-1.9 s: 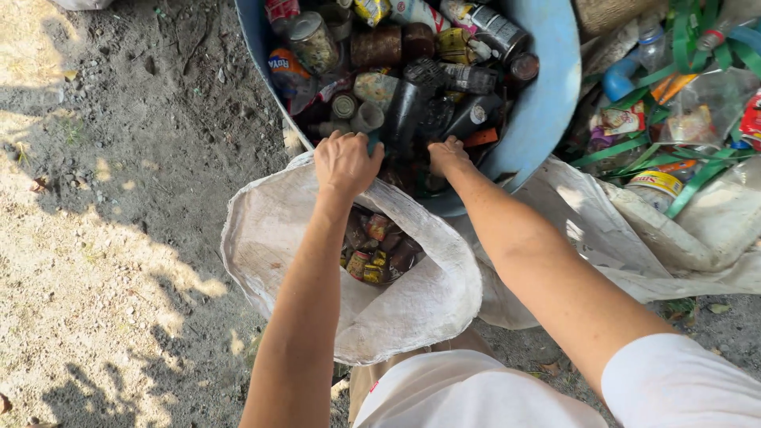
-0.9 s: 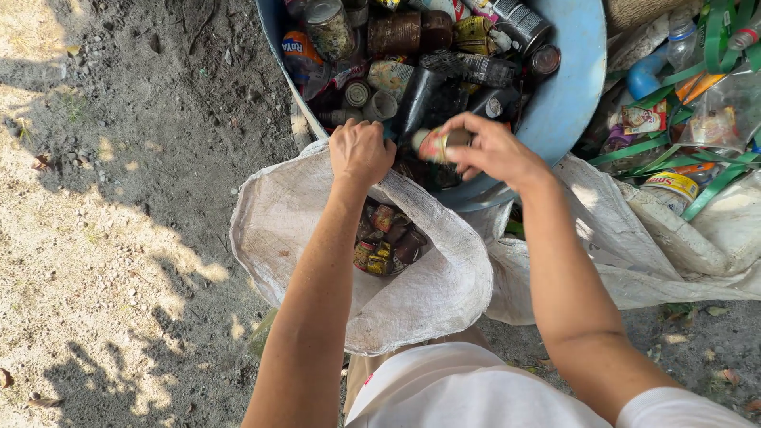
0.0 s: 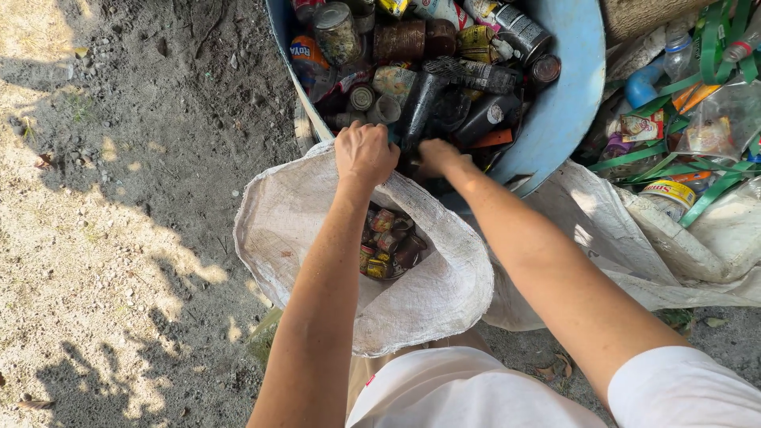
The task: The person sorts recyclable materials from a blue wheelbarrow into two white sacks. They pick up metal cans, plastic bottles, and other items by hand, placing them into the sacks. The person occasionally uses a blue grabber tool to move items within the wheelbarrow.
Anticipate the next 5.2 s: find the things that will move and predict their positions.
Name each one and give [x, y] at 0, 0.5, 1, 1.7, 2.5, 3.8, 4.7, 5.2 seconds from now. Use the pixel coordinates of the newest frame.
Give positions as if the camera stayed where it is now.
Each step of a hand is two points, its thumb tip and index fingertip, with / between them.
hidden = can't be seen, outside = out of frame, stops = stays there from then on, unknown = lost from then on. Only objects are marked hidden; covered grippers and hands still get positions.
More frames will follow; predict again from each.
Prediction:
black plastic bottle: [421, 107] [421, 107] [423, 112] [576, 198] hidden hidden hidden hidden
clear plastic bottle with dark label: [487, 77] [487, 77] [487, 77] [487, 77] [450, 99] [435, 126] [566, 213] hidden
left hand: [390, 145]/[377, 150] [392, 144]/[379, 147] [389, 145]/[377, 148] [399, 138]/[389, 134] [391, 136]/[386, 136] [394, 145]/[389, 143] stops
right hand: [417, 175]/[425, 163] [442, 206]/[428, 185] [422, 122]/[417, 124] [574, 215]/[586, 188] [471, 124]/[469, 80] [441, 138]/[443, 116] [570, 198]/[551, 179] [491, 128]/[513, 91]

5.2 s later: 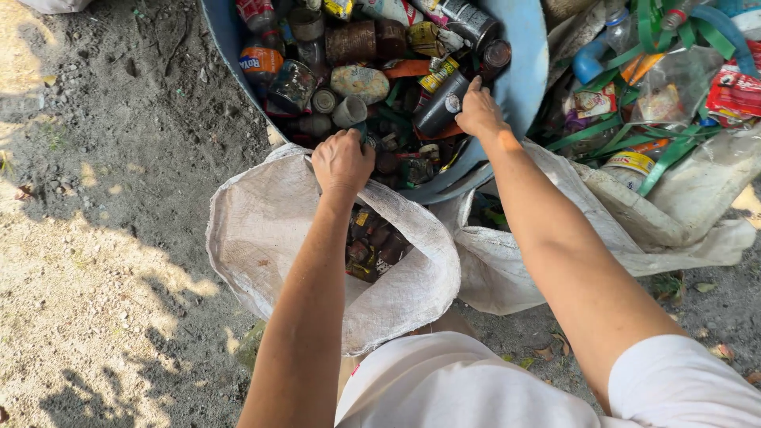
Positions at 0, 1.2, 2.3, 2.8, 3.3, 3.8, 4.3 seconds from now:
dark gray cylindrical can: [444, 105] [434, 168] [373, 246] stops
short white pipe fitting: [350, 112] [350, 112] [364, 128] [418, 131] [463, 120] hidden hidden
teal oval lid: hidden hidden hidden [429, 143] [429, 143] [429, 143] [429, 118]
left hand: [365, 145]/[356, 145] [373, 144]/[361, 142] [356, 148]/[353, 143] [360, 148]/[356, 143] [371, 146]/[361, 145] [380, 160]/[362, 164] [377, 148]/[355, 167]
right hand: [459, 117]/[477, 79] [464, 145]/[456, 119] [377, 143]/[374, 132] [432, 140]/[431, 126] [465, 137]/[464, 114] [464, 160]/[468, 147] [428, 139]/[429, 132]

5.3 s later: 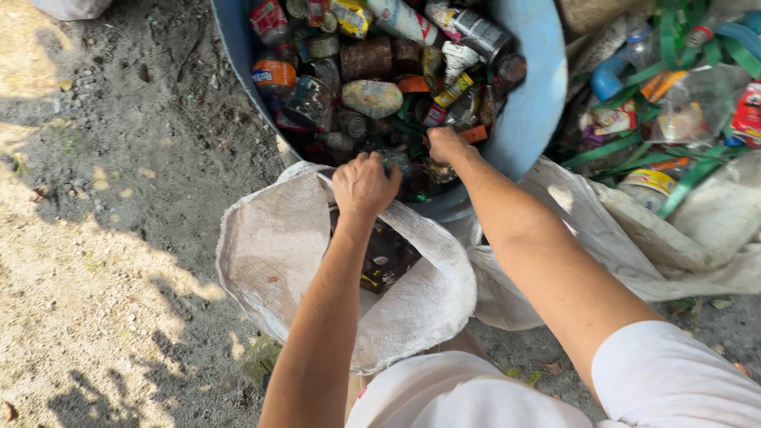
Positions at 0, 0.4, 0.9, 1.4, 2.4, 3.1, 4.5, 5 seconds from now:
white woven sack with rolled rim: [346, 269] [347, 267] [347, 268] [345, 260] [344, 262] [328, 235] [338, 288] [356, 277]
flat orange plastic strip: [472, 134] [472, 134] [433, 150] [479, 182] hidden hidden hidden hidden
left hand: [395, 164]/[375, 171] [395, 162]/[377, 168] [399, 162]/[382, 167] [380, 162]/[381, 154] [366, 242]/[379, 194] [295, 271]/[280, 234] [330, 400]/[298, 374] outside
right hand: [438, 147]/[430, 138] [434, 159]/[436, 155] [436, 145]/[427, 140] [509, 161]/[500, 155] [439, 170]/[446, 156] [404, 261]/[393, 224] [349, 397]/[347, 385] outside

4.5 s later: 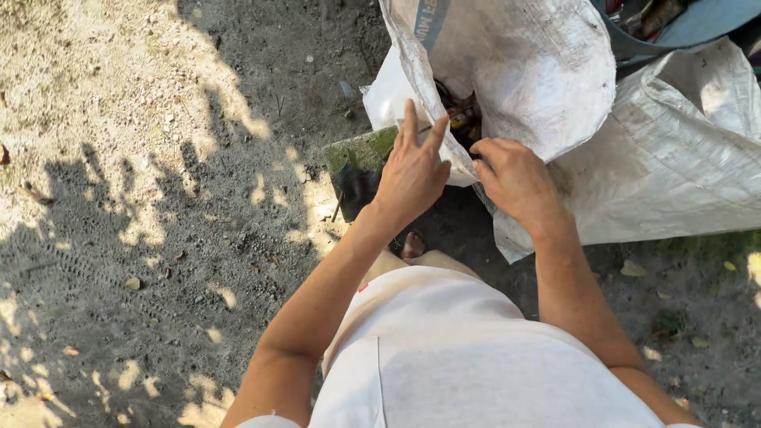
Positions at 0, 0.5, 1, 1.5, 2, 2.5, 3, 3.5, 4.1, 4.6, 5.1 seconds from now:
small pale tin can: hidden hidden hidden hidden hidden hidden [525, 31] outside hidden hidden hidden
left hand: [444, 168]/[442, 114] [379, 224]/[388, 188] [275, 158]/[291, 135] [319, 59]/[341, 30] outside outside outside outside outside outside outside
right hand: [474, 164]/[475, 154] [406, 196]/[413, 188] [319, 143]/[330, 133] [337, 57]/[351, 44] outside [518, 18]/[534, 16] [508, 28]/[509, 35] outside outside outside outside

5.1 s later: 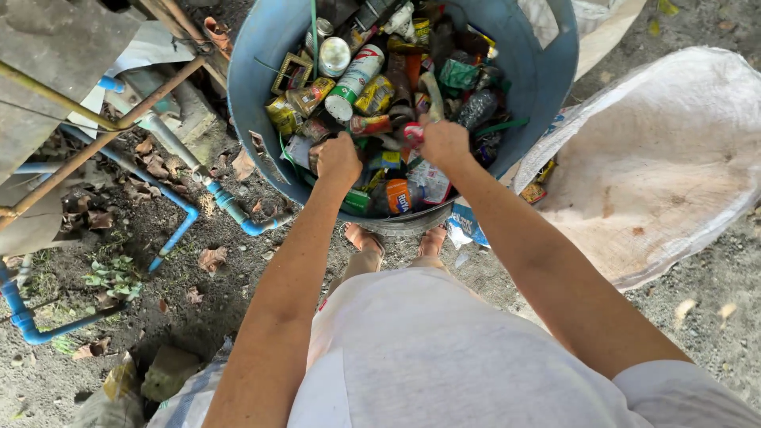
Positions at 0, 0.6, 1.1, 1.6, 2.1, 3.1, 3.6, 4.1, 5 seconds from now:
large rusty ribbed can: [323, 155] [371, 168] [447, 135] hidden hidden hidden hidden hidden hidden
tin can with red and yellow label: hidden hidden hidden [432, 141] [461, 180] hidden hidden hidden hidden
white perforated panel: [300, 151] [300, 151] [300, 151] [300, 151] [300, 151] [302, 111] [329, 85] [411, 115] outside
clear plastic bottle with red label: [413, 134] [450, 149] stops
left hand: [354, 162]/[343, 143] [369, 187]/[346, 150] [426, 159]/[413, 113] [406, 171]/[400, 134] [393, 171]/[385, 151] [306, 160]/[304, 138] [315, 166]/[301, 145] [389, 172]/[384, 139] [569, 53]/[550, 37]
right hand: [424, 147]/[428, 123] [406, 157]/[389, 126] [466, 119]/[462, 112] [442, 124]/[449, 99] [471, 162]/[479, 146] [334, 151]/[331, 147] [388, 118]/[384, 109] [434, 166]/[430, 158] [597, 80]/[602, 70]

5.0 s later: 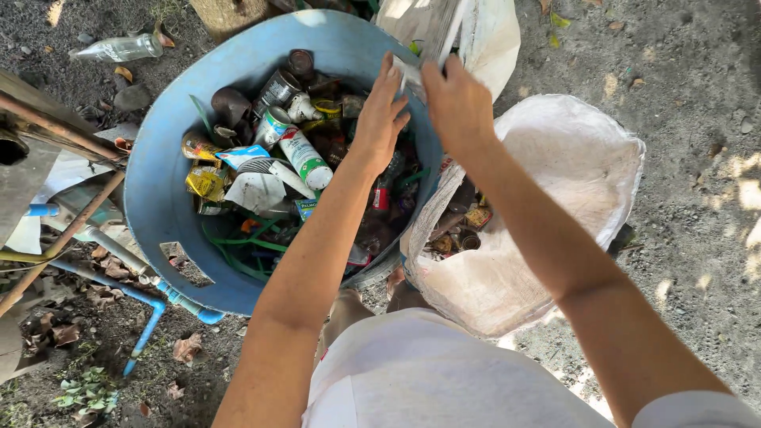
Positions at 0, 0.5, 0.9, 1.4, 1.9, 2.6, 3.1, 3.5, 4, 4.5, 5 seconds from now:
large blue plastic tub: [285, 160] [285, 160] [285, 160] [285, 160] [285, 160] [285, 160] [285, 160] [285, 160] [285, 160] [311, 137] [317, 147]
white perforated panel: [430, 42] [398, 31] hidden hidden hidden hidden hidden hidden hidden hidden hidden
white and green spray can: [304, 158] [304, 158] [304, 158] [268, 126] [357, 162] hidden hidden hidden hidden hidden hidden
dark rusty tin can: hidden hidden hidden hidden hidden [356, 196] [370, 170] [443, 213] hidden hidden hidden
left hand: [391, 74]/[386, 57] [396, 82]/[392, 75] [357, 139]/[355, 125] [296, 210]/[292, 202] [308, 223]/[304, 209] [344, 204]/[345, 176] [368, 190]/[345, 157] [381, 231]/[364, 210] [337, 197]/[328, 180] [337, 273]/[332, 249] [347, 272]/[342, 269]
right hand: [432, 87]/[431, 78] [419, 41]/[413, 26] [367, 90]/[368, 75] [285, 171]/[262, 154] [363, 164]/[363, 124] [422, 184]/[433, 165] [382, 192]/[390, 144] [445, 217]/[450, 179] [437, 190]/[446, 167] [375, 238]/[378, 234] [388, 245]/[389, 238]

